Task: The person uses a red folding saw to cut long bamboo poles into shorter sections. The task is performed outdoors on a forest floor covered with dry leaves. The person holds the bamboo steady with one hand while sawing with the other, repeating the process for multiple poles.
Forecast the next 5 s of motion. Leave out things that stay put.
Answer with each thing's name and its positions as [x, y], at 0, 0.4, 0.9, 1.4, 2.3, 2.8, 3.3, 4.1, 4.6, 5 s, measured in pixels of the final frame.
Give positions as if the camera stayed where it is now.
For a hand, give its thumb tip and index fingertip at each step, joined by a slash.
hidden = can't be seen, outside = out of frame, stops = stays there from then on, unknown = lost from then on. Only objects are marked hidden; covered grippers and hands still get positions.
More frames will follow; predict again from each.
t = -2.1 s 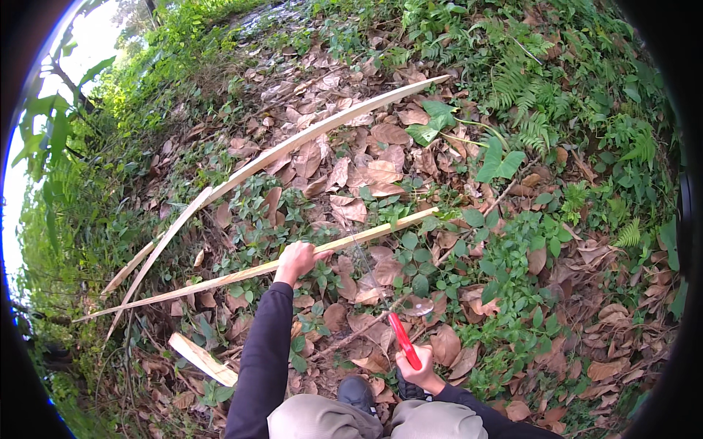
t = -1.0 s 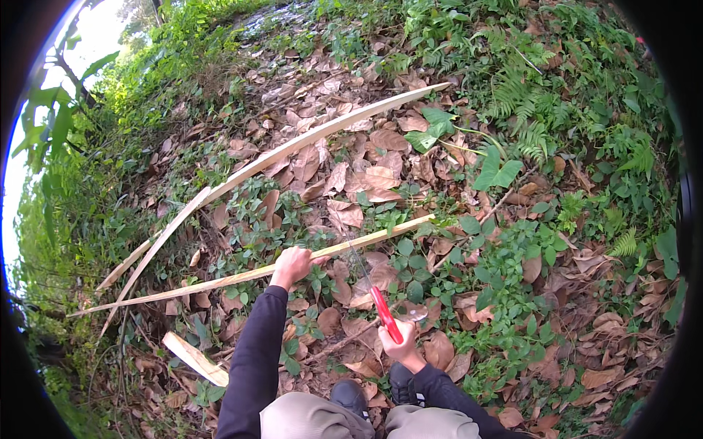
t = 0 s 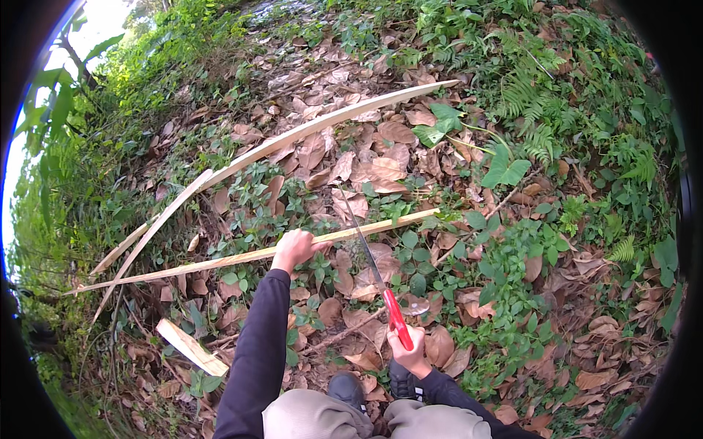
red-handled saw: [384, 289] [382, 287] [377, 260] [366, 253] [369, 275] [372, 294] [375, 293] [377, 287] [364, 249] [362, 237]
right hand: [390, 334]/[395, 340] [386, 332]/[390, 337] [380, 302]/[385, 310] [370, 293]/[377, 301] [372, 320]/[377, 327] [372, 338]/[378, 347] [378, 334]/[382, 339] [378, 326]/[382, 333] [368, 294]/[374, 301] [369, 279]/[374, 286]

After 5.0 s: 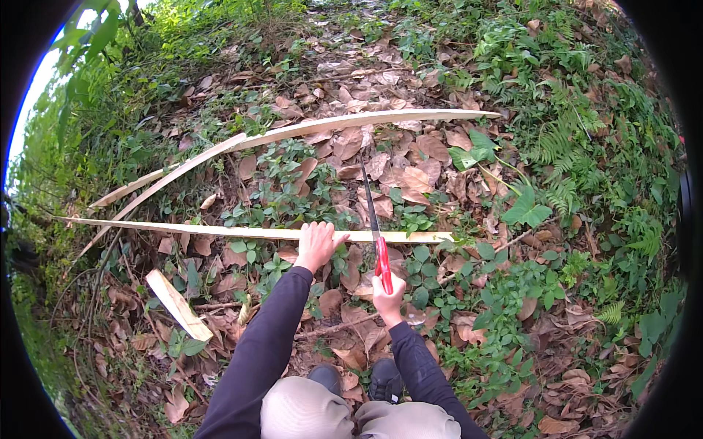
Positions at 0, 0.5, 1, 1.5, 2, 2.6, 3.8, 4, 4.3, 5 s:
red-handled saw: [379, 238] [381, 252] [387, 285] [380, 271] [379, 247] [385, 294] [376, 256] [381, 282] [377, 277] [381, 246]
left hand: [348, 236]/[328, 236] [348, 236]/[328, 236] [349, 235]/[331, 235] [338, 230]/[330, 235] [337, 232]/[328, 239] [339, 229]/[330, 234] [334, 231]/[325, 236] [338, 231]/[329, 236] [334, 230]/[326, 235] [337, 225]/[328, 231]
right hand: [376, 280]/[379, 288] [376, 293]/[378, 300] [378, 323]/[380, 327] [373, 312]/[376, 319] [374, 287]/[377, 296] [378, 331]/[380, 338] [370, 299]/[372, 308] [376, 324]/[378, 331] [371, 317]/[375, 326] [376, 292]/[380, 301]

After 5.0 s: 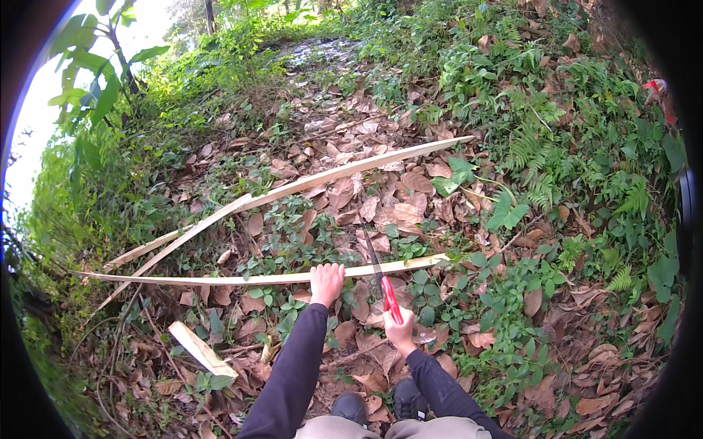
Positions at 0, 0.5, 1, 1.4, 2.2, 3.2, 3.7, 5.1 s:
red-handled saw: [383, 278] [381, 281] [383, 290] [379, 287] [390, 329] [390, 304] [387, 292] [396, 310]
long straight tapered wooden strip: [280, 278] [286, 282] [289, 284] [293, 281] [294, 279] [297, 280] [294, 282] [291, 281]
right hand: [386, 318]/[390, 326] [383, 319]/[387, 326] [384, 330]/[388, 337] [378, 324]/[384, 332] [393, 363]/[395, 369] [391, 343]/[395, 350] [391, 335]/[395, 343] [398, 351]/[401, 358]

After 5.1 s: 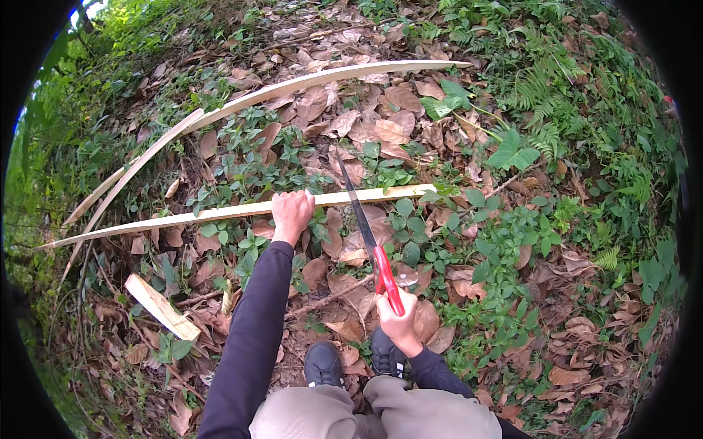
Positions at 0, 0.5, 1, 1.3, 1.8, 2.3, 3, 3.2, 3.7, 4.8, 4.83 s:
red-handled saw: [376, 248] [369, 247] [386, 280] [382, 288] [377, 279] [365, 258] [364, 227] [358, 222] [353, 205] [357, 213] [360, 220]
left hand: [308, 192]/[302, 204] [306, 194]/[299, 206] [308, 192]/[301, 205] [305, 193]/[299, 205] [308, 194]/[301, 205] [302, 194]/[295, 204] [318, 194]/[298, 200] [318, 203]/[296, 202] stops
right hand: [378, 299]/[381, 306] [374, 297]/[378, 305] [386, 325]/[390, 332] [383, 332]/[388, 338] [377, 321]/[381, 327] [367, 298]/[371, 306] [364, 274]/[369, 282] [360, 263]/[364, 271] [356, 250]/[361, 260] [355, 263]/[360, 273] [356, 270]/[361, 280]

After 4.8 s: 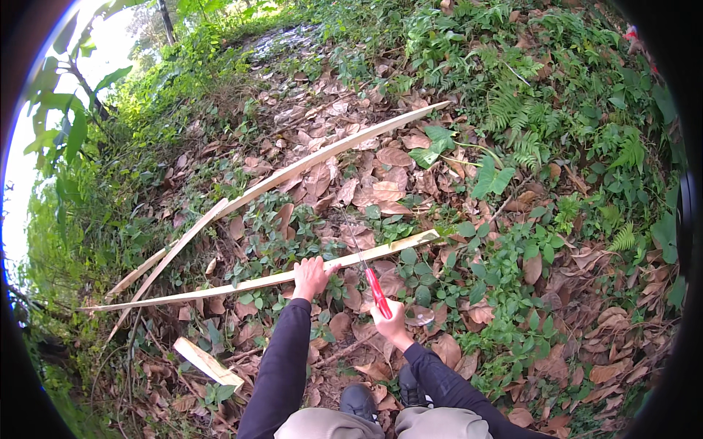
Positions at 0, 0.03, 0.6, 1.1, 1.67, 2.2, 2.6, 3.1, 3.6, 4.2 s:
red-handled saw: [368, 269] [372, 275] [368, 280] [364, 263] [366, 271] [366, 272] [361, 278] [375, 279] [364, 284] [408, 297]
long straight tapered wooden strip: [275, 279] [276, 278] [272, 277] [278, 274] [277, 277] [275, 276] [279, 272] [280, 271] [280, 274] [370, 232]
left hand: [336, 265]/[316, 267] [336, 264]/[316, 266] [336, 264]/[317, 266] [337, 263]/[317, 266] [336, 266]/[316, 268] [335, 264]/[315, 268] [335, 262]/[315, 265] [336, 265]/[317, 265] [325, 267]/[312, 265] [308, 251]/[306, 238]
right hand: [373, 312]/[379, 320] [375, 318]/[381, 325] [375, 321]/[382, 328] [367, 304]/[373, 312] [370, 309]/[376, 316] [369, 312]/[376, 321] [367, 317]/[373, 325] [378, 318]/[384, 326] [366, 322]/[372, 326] [409, 327]/[408, 330]

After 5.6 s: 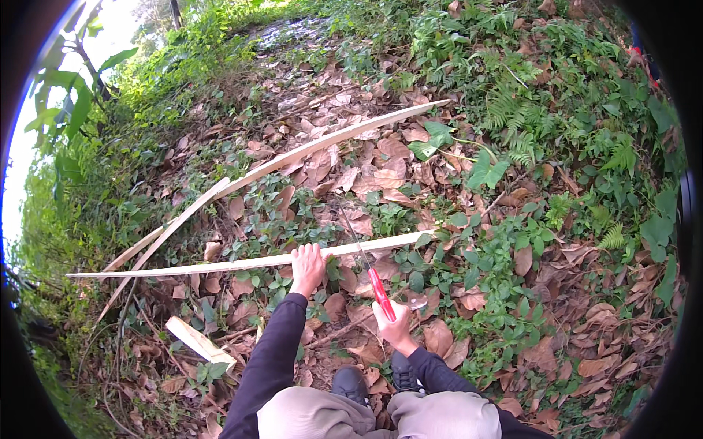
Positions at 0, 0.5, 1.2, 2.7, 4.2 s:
red-handled saw: [370, 269] [369, 269] [364, 293] [388, 272] [372, 262]
right hand: [375, 304]/[381, 313] [371, 304]/[374, 311] [365, 328]/[370, 336] [394, 308]/[394, 317] [373, 294]/[376, 302]

